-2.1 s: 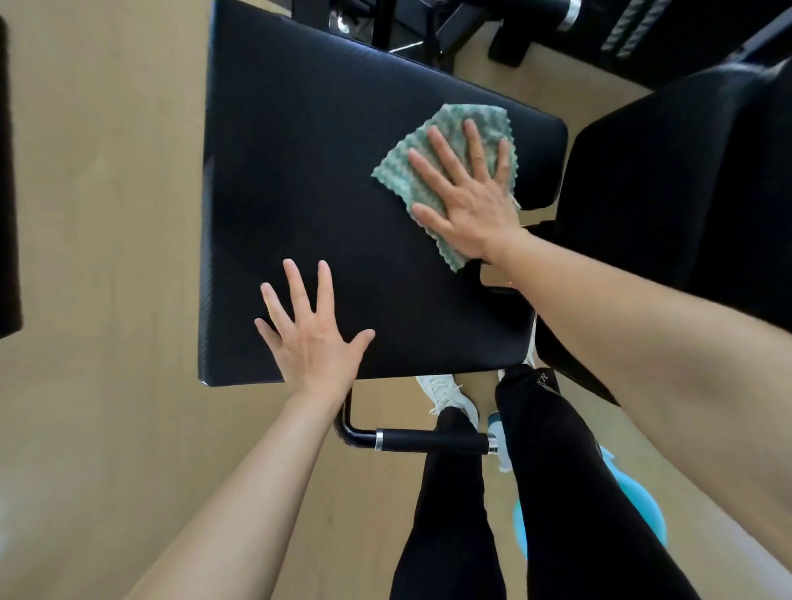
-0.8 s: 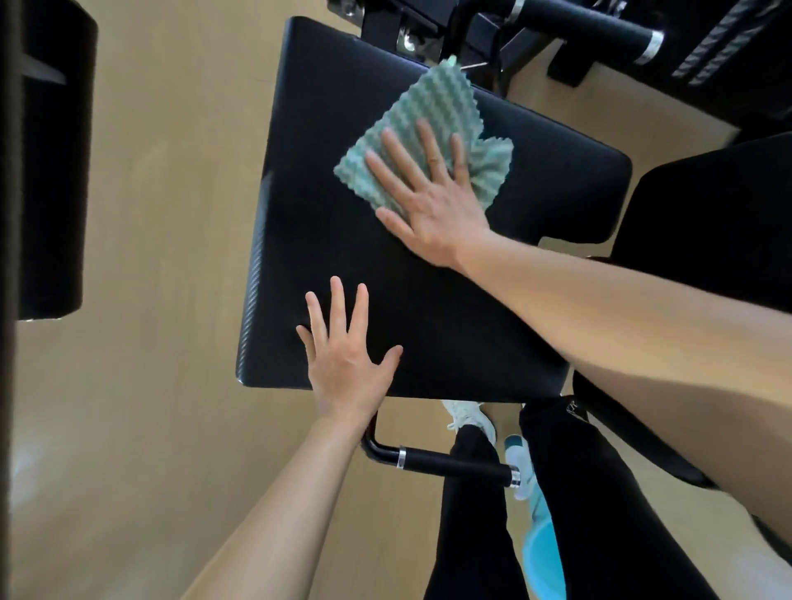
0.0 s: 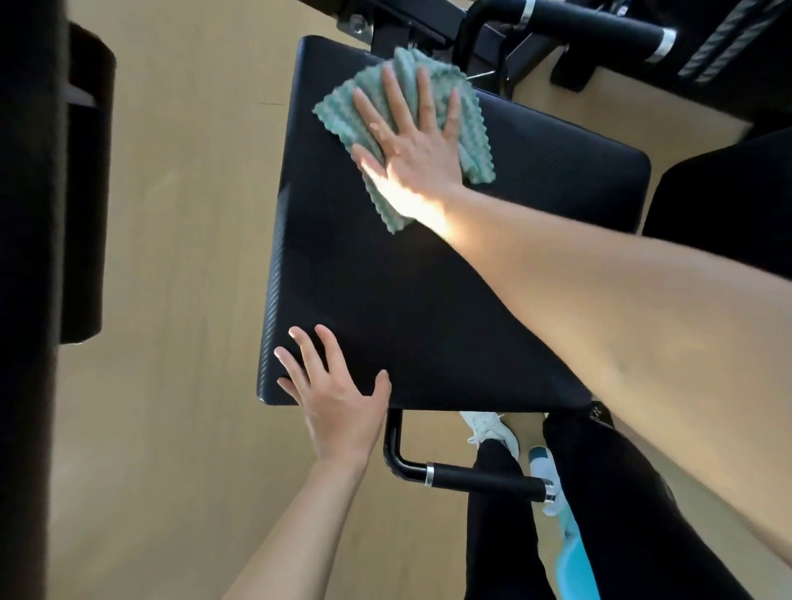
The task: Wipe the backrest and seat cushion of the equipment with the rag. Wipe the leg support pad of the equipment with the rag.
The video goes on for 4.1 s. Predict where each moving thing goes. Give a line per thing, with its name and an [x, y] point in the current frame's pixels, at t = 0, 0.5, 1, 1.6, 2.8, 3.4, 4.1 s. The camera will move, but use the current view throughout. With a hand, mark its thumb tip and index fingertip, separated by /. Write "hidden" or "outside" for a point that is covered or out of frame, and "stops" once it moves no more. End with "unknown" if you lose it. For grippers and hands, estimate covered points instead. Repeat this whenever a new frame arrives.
green cleaning rag: [403, 129] [365, 309] [326, 330] [498, 181] [428, 340] [235, 570] outside
left hand: [379, 375]/[318, 332] [330, 405]/[301, 376] [310, 411]/[262, 368] [411, 348]/[365, 296] [360, 413]/[355, 376] outside/[229, 580] outside
right hand: [356, 139]/[366, 83] [365, 377]/[327, 347] [330, 384]/[286, 367] [457, 209]/[462, 161] [402, 386]/[388, 345] [241, 540]/[248, 578] outside

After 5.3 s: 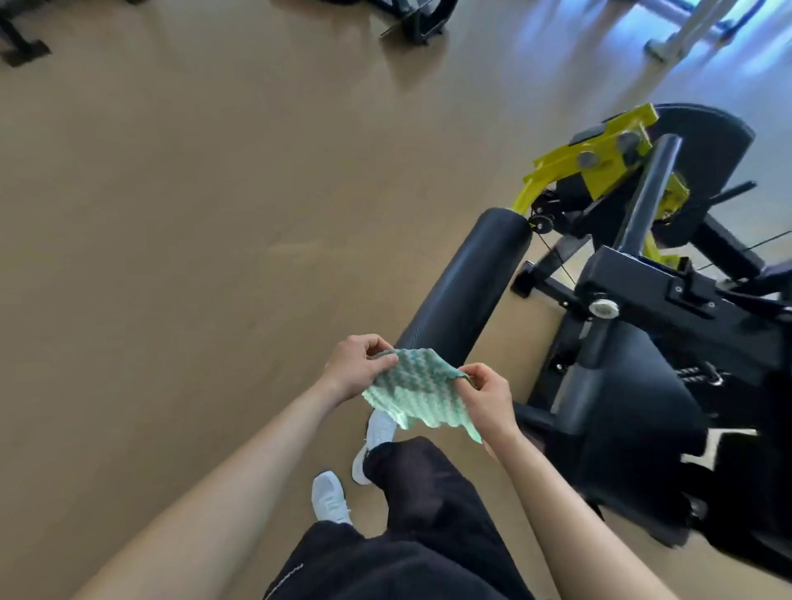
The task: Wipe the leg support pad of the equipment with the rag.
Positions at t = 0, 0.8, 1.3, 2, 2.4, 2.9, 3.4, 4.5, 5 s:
green cleaning rag: [421, 388] [446, 319] [474, 273] [471, 289] [471, 290] [487, 271] [503, 246] [465, 320] [478, 286]
left hand: [395, 359]/[392, 362] [418, 309]/[430, 305] [436, 247]/[445, 251] [472, 261]/[482, 271] [447, 272]/[470, 289] [474, 239]/[498, 254] [495, 243]/[516, 255] [469, 332]/[475, 340] [475, 292]/[494, 297]
right hand: [455, 379]/[451, 381] [408, 332]/[462, 321] [444, 265]/[500, 273] [445, 279]/[491, 302] [453, 273]/[498, 301] [459, 256]/[494, 295] [488, 265]/[500, 298] [440, 343]/[443, 367] [428, 344]/[433, 369]

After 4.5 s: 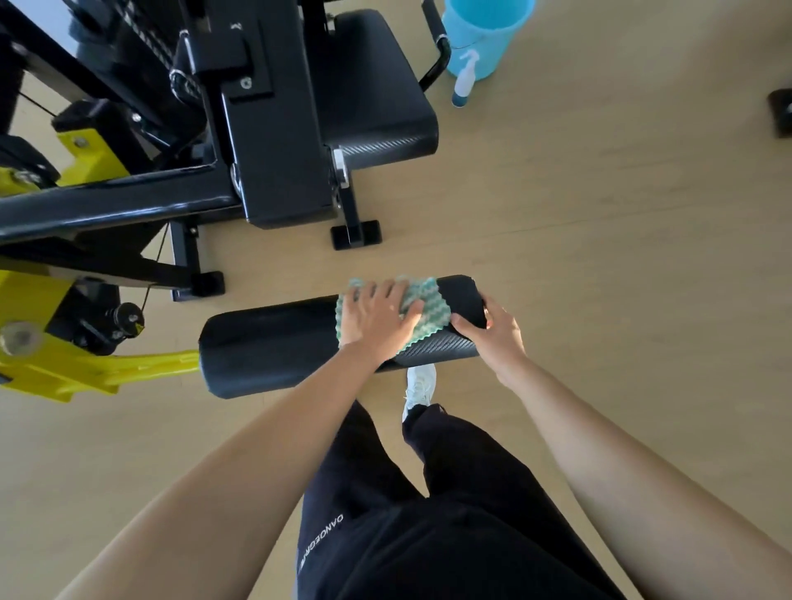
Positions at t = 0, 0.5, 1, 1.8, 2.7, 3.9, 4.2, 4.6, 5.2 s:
green cleaning rag: [396, 312] [346, 328] [425, 313] [403, 318] [251, 348] [304, 329] [379, 319] [396, 323] [393, 323]
left hand: [417, 298]/[401, 286] [362, 326]/[335, 303] [447, 321]/[428, 286] [429, 302]/[411, 278] [258, 343]/[230, 323] [305, 309]/[291, 300] [396, 309]/[380, 285] [418, 333]/[404, 297] [415, 325]/[398, 291]
right hand: [452, 316]/[464, 295] [464, 327]/[476, 302] [474, 340]/[473, 306] [475, 327]/[474, 300] [475, 296]/[473, 299] [476, 314]/[471, 296] [477, 296]/[469, 298] [472, 307]/[476, 298] [477, 299]/[472, 297]

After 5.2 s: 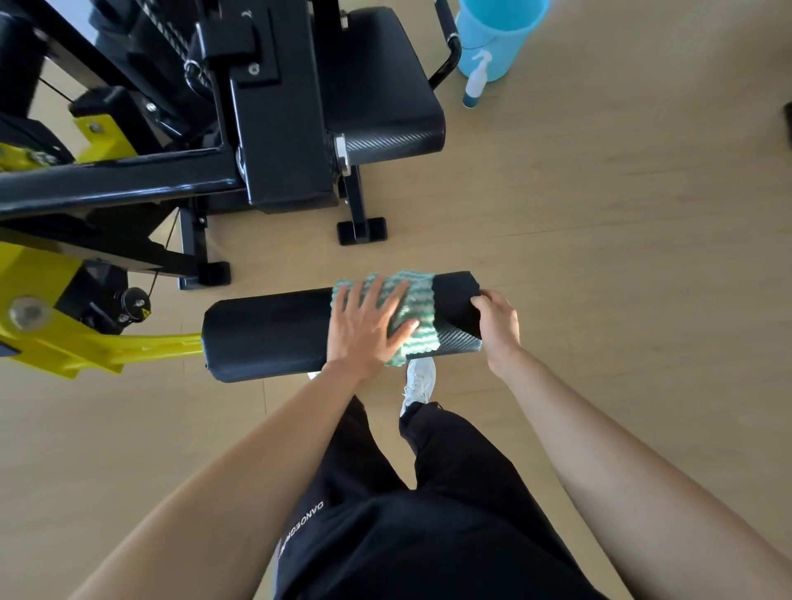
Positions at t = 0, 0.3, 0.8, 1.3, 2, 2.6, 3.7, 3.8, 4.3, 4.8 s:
green cleaning rag: [391, 315] [314, 324] [280, 326] [448, 294] [352, 312] [379, 318] [239, 334] [247, 332] [332, 318] [331, 322]
left hand: [413, 317]/[398, 284] [333, 326]/[314, 295] [312, 314]/[291, 295] [479, 301]/[484, 280] [371, 288]/[360, 283] [408, 325]/[396, 288] [251, 317]/[247, 303] [264, 309]/[263, 299] [370, 310]/[360, 287] [242, 330]/[230, 307]
right hand: [475, 295]/[471, 294] [462, 282]/[470, 291] [465, 314]/[469, 294] [466, 325]/[465, 309] [464, 284]/[474, 288] [468, 313]/[475, 298] [357, 322]/[379, 289] [366, 341]/[381, 298] [407, 325]/[424, 288] [300, 341]/[314, 294]

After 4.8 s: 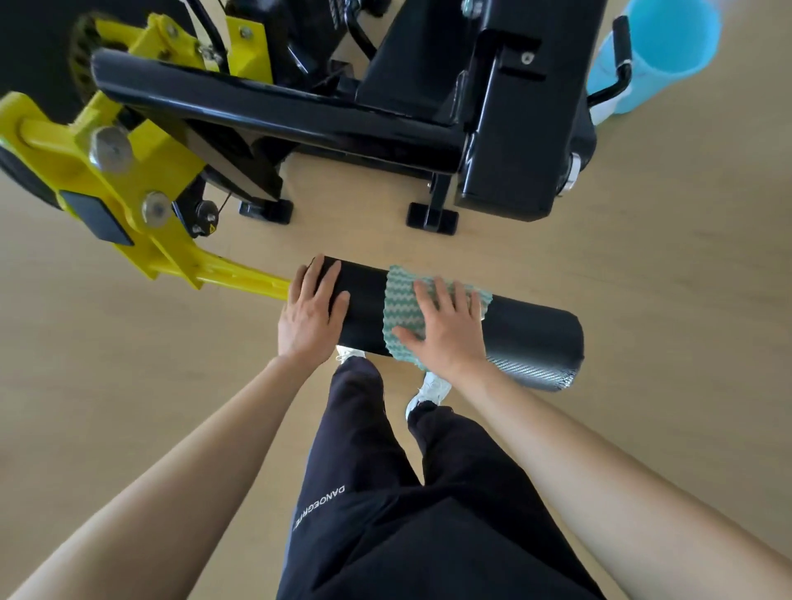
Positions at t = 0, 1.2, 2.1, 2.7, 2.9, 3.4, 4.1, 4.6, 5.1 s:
green cleaning rag: [428, 317] [534, 341] [346, 299] [522, 338] [499, 333] [355, 302] [512, 334] [450, 315] [371, 301]
left hand: [341, 294]/[334, 266] [362, 303]/[343, 270] [289, 324]/[301, 299] [329, 276]/[310, 268] [330, 282]/[315, 276] [309, 323]/[302, 315] [344, 289]/[323, 259] [336, 306]/[320, 272] [300, 317]/[300, 274]
right hand: [395, 325]/[418, 282] [516, 316]/[535, 304] [295, 305]/[320, 259] [508, 305]/[531, 305] [473, 298]/[491, 295] [311, 302]/[318, 265] [486, 299]/[518, 286] [415, 290]/[434, 279] [342, 292]/[362, 265]

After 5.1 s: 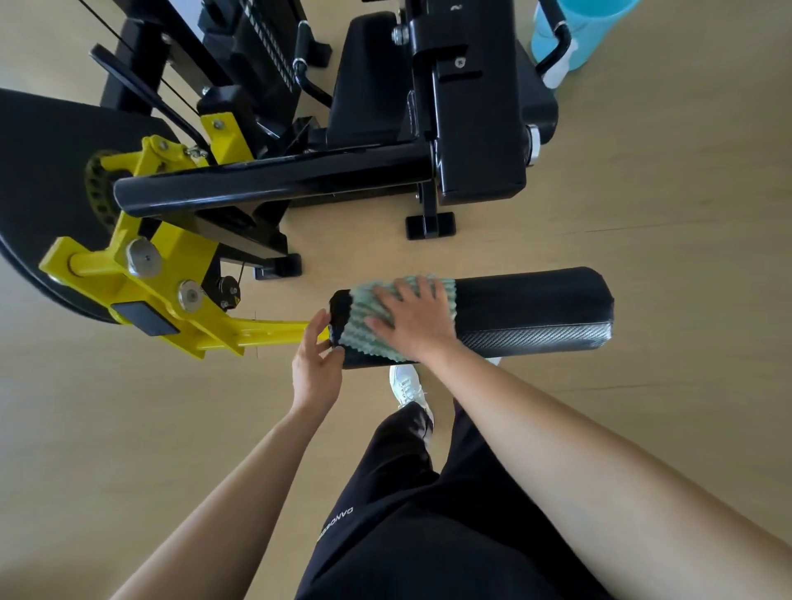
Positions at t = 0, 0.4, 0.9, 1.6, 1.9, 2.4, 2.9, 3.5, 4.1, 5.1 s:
green cleaning rag: [396, 317] [544, 303] [477, 307] [467, 311] [550, 304] [423, 313] [557, 312] [580, 353] outside outside
left hand: [337, 350]/[325, 312] [353, 305]/[330, 282] [364, 347]/[342, 316] [355, 338]/[336, 303] [374, 330]/[342, 295] [357, 357]/[343, 326] [364, 342]/[355, 322] [541, 338]/[538, 314] outside outside
right hand: [367, 316]/[377, 287] [521, 272]/[537, 277] [442, 292]/[445, 282] [445, 291]/[459, 281] [527, 275]/[546, 278] [386, 318]/[387, 287] [532, 291]/[597, 292] [585, 344]/[587, 349] outside outside

